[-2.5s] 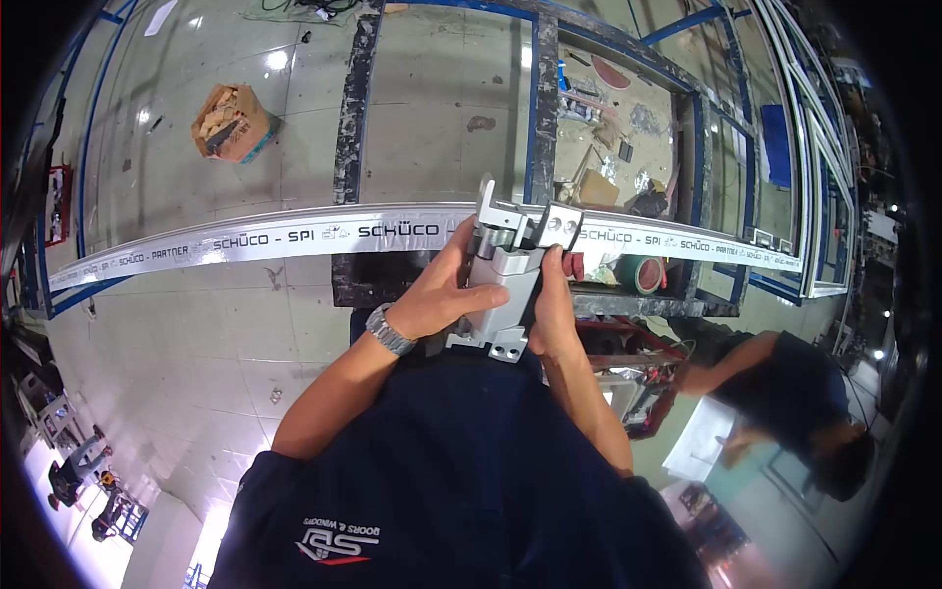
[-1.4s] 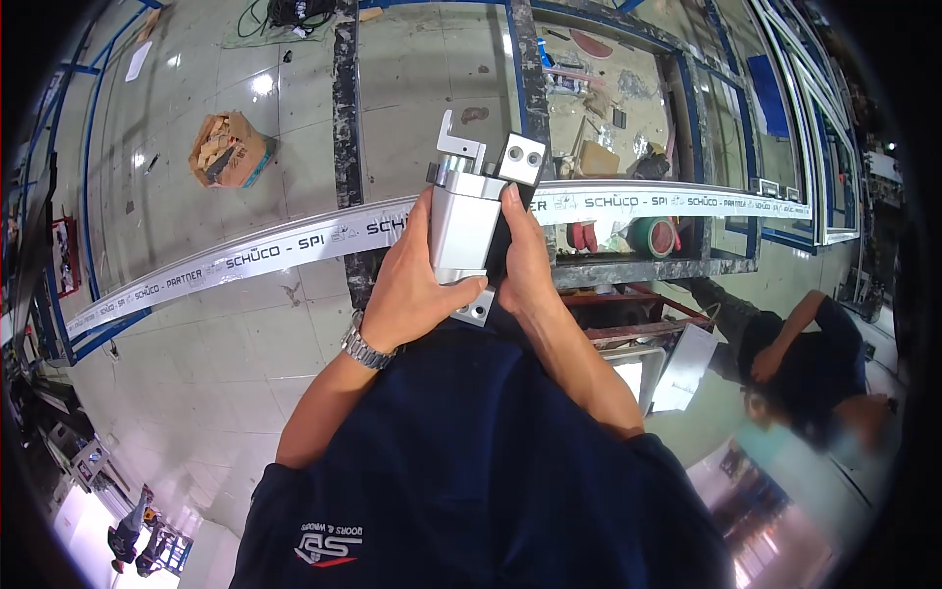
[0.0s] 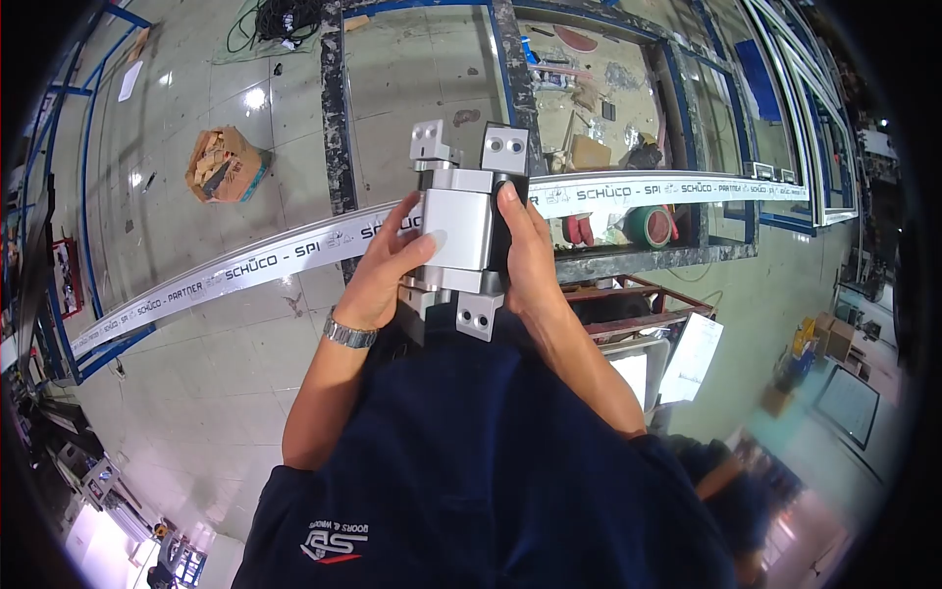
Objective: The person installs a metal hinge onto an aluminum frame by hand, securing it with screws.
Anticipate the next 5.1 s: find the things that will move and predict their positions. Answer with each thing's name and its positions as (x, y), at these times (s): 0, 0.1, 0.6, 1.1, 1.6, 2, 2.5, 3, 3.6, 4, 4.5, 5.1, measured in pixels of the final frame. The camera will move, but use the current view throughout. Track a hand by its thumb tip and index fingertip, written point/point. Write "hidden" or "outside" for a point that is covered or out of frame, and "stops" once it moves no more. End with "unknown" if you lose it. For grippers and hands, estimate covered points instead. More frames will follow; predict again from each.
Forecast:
silver metal hinge: (458, 230) (455, 231) (445, 231) (429, 228) (418, 223) (436, 211) (438, 200) (434, 186) stops
left hand: (433, 237)/(420, 199) (437, 238)/(419, 198) (418, 226)/(419, 197) (400, 230)/(418, 192) (403, 221)/(386, 205) (434, 243)/(432, 238) (441, 224)/(449, 231) (378, 184)/(377, 187) (379, 185)/(381, 192) (378, 187)/(381, 192) (379, 193)/(381, 192) (380, 171)/(381, 177)
right hand: (505, 185)/(479, 186) (506, 185)/(478, 186) (476, 200)/(463, 191) (468, 245)/(453, 191) (429, 215)/(437, 183) (424, 179)/(418, 178) (420, 166)/(417, 179) (418, 157)/(418, 174) (497, 163)/(496, 166) (499, 168)/(499, 161) (507, 168)/(501, 165) (505, 167)/(508, 166)

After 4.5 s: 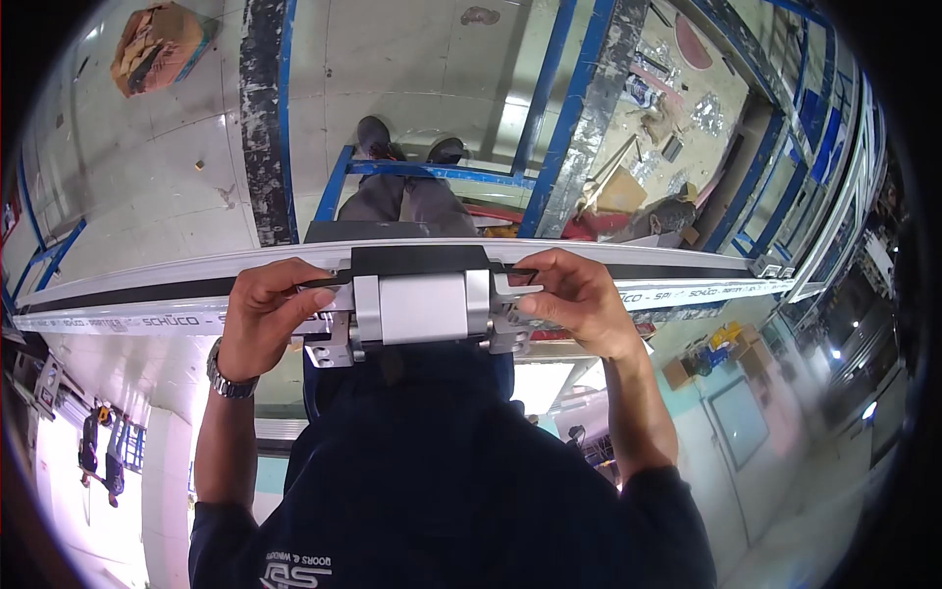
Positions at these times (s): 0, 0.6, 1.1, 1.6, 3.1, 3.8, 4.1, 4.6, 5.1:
silver metal hinge: (421, 308) (419, 302) (417, 300) (419, 298) (414, 312) (415, 284) (417, 271) (418, 289) (420, 281)
left hand: (327, 298)/(329, 283) (329, 271)/(330, 260) (336, 261)/(331, 255) (342, 241)/(357, 243) (333, 253)/(322, 267) (341, 244)/(327, 257) (341, 244)/(327, 248) (341, 253)/(340, 249) (350, 241)/(354, 239)
right hand: (522, 300)/(514, 269) (519, 284)/(523, 269) (517, 275)/(519, 258) (517, 246)/(518, 259) (518, 232)/(514, 252) (499, 225)/(499, 240) (495, 215)/(504, 235) (503, 241)/(512, 265) (498, 234)/(507, 254)

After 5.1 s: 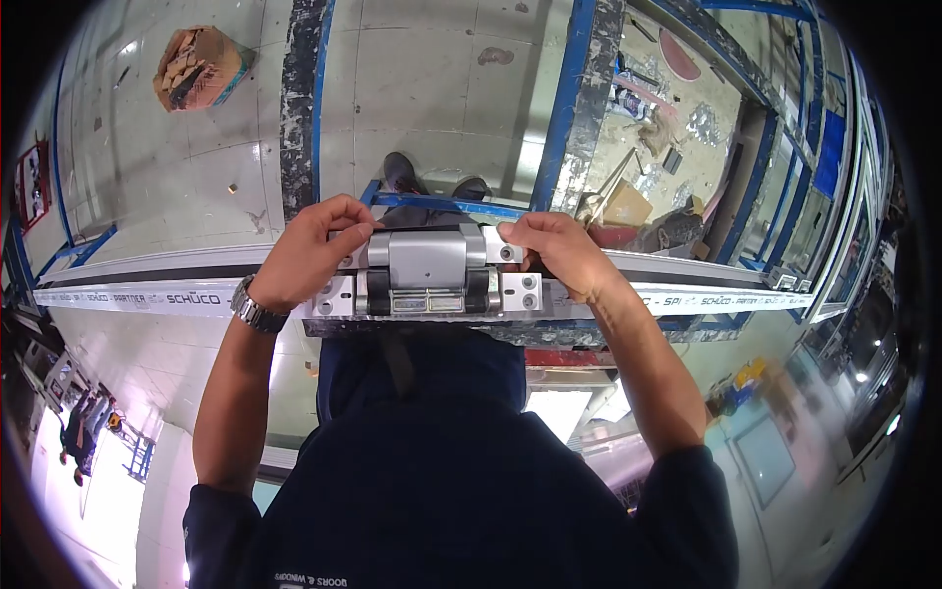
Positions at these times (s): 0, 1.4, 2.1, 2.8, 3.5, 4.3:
left hand: (366, 226)/(371, 229) (427, 296)/(414, 249) (438, 278)/(408, 239) (436, 273)/(395, 258) (441, 265)/(415, 230) (373, 245)/(406, 232)
right hand: (501, 229)/(512, 249) (502, 249)/(497, 234) (524, 270)/(498, 248) (518, 269)/(499, 246) (481, 303)/(481, 245) (472, 257)/(471, 236)

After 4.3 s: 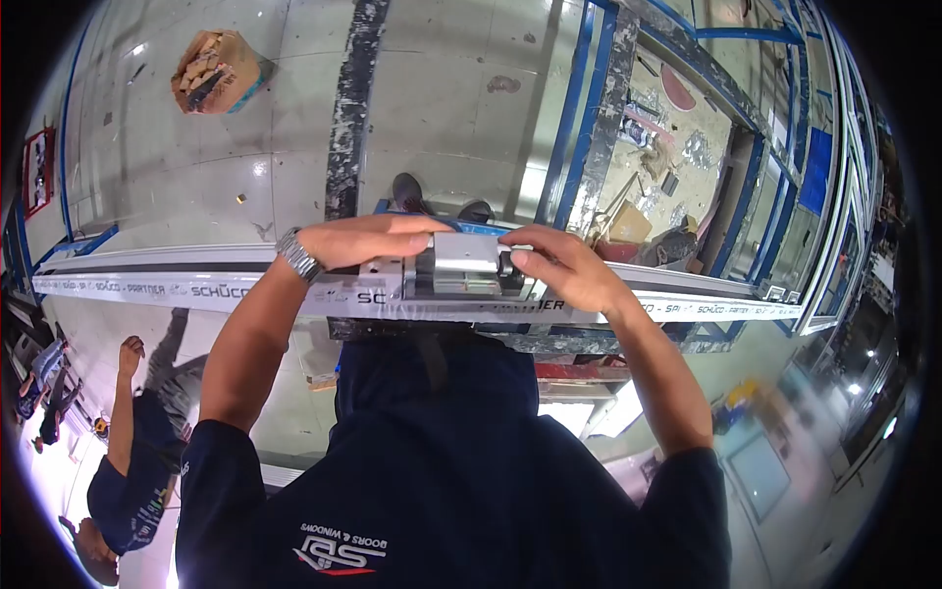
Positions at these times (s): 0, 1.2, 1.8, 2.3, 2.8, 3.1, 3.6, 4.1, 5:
silver metal hinge: (465, 265) (458, 255) (461, 259) (465, 264) (461, 262) (463, 260) (458, 263) (450, 267) (464, 284)
left hand: (431, 241)/(447, 237) (394, 307)/(426, 226) (395, 296)/(423, 235) (384, 321)/(423, 240) (375, 336)/(402, 256) (391, 312)/(381, 263) (395, 312)/(399, 268) (391, 312)/(392, 263) (385, 319)/(393, 264)
right hand: (514, 257)/(507, 242) (516, 304)/(497, 232) (517, 298)/(490, 229) (557, 318)/(531, 249) (532, 319)/(539, 275) (529, 318)/(541, 276) (522, 315)/(523, 273) (558, 256)/(537, 254) (535, 322)/(542, 285)

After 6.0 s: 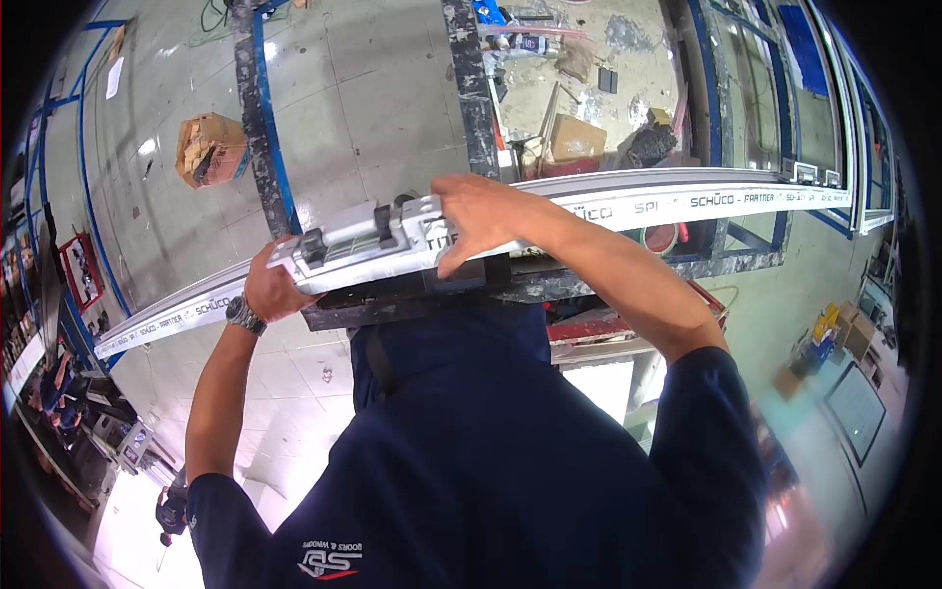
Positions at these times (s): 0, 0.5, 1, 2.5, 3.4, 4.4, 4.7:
silver metal hinge: (353, 240) (355, 237) (356, 256) (359, 253) (360, 248) (365, 255) (358, 242)
left hand: (323, 292)/(319, 249) (310, 284)/(313, 243) (313, 289)/(310, 245) (295, 287)/(299, 242) (308, 265)/(314, 239) (311, 286)/(306, 236) (315, 284)/(304, 249)
right hand: (448, 274)/(457, 222) (438, 250)/(435, 212) (431, 275)/(438, 244) (446, 237)/(418, 212) (437, 220)/(423, 215) (444, 252)/(415, 210) (463, 286)/(469, 239)

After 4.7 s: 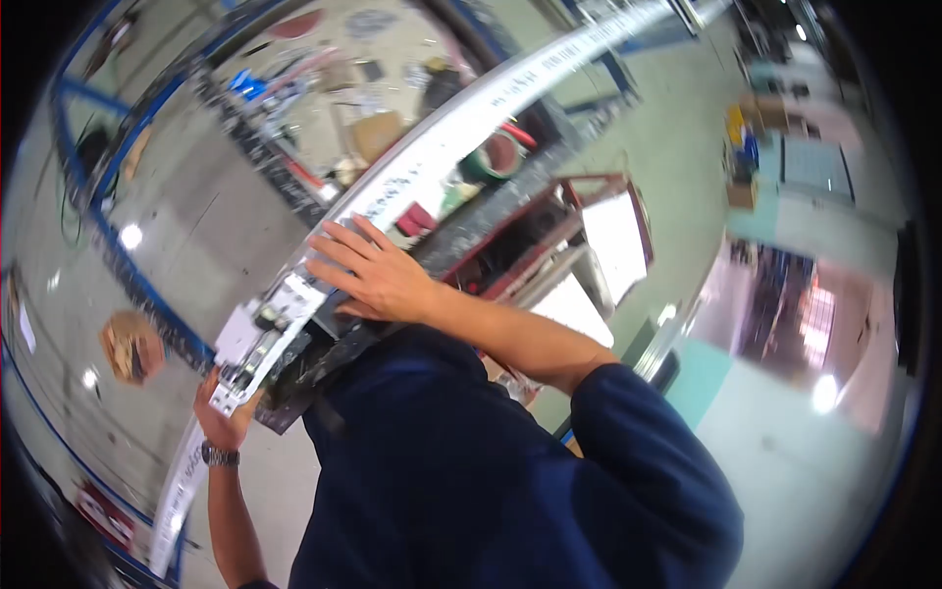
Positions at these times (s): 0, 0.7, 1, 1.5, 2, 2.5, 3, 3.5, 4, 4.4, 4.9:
silver metal hinge: (262, 336) (215, 330) (212, 333) (197, 337) (196, 340) (209, 340) (209, 336) (243, 325) (254, 334) stops
white printed cardboard box: (568, 314) (558, 327) (570, 328) (652, 249) (625, 239) (634, 243) stops
small screw: hidden hidden hidden hidden hidden hidden hidden hidden hidden (473, 215) (259, 250)
left hand: (252, 392)/(224, 368) (243, 387)/(203, 359) (241, 386)/(199, 358) (228, 390)/(186, 356) (242, 393)/(206, 370) (250, 389)/(223, 380) (249, 389)/(216, 367) (264, 393)/(227, 368) (256, 398)/(222, 367) (239, 387)/(216, 361) (226, 371)/(220, 353)
right hand: (346, 311)/(315, 269) (581, 325)/(590, 308) (600, 327)/(602, 318) (679, 250)/(681, 252) (651, 246)/(663, 249) (554, 317)/(553, 309) (556, 305)/(557, 302) (552, 302)/(555, 302) (569, 303)/(570, 307) (475, 180)/(476, 188) (261, 246)/(259, 255)

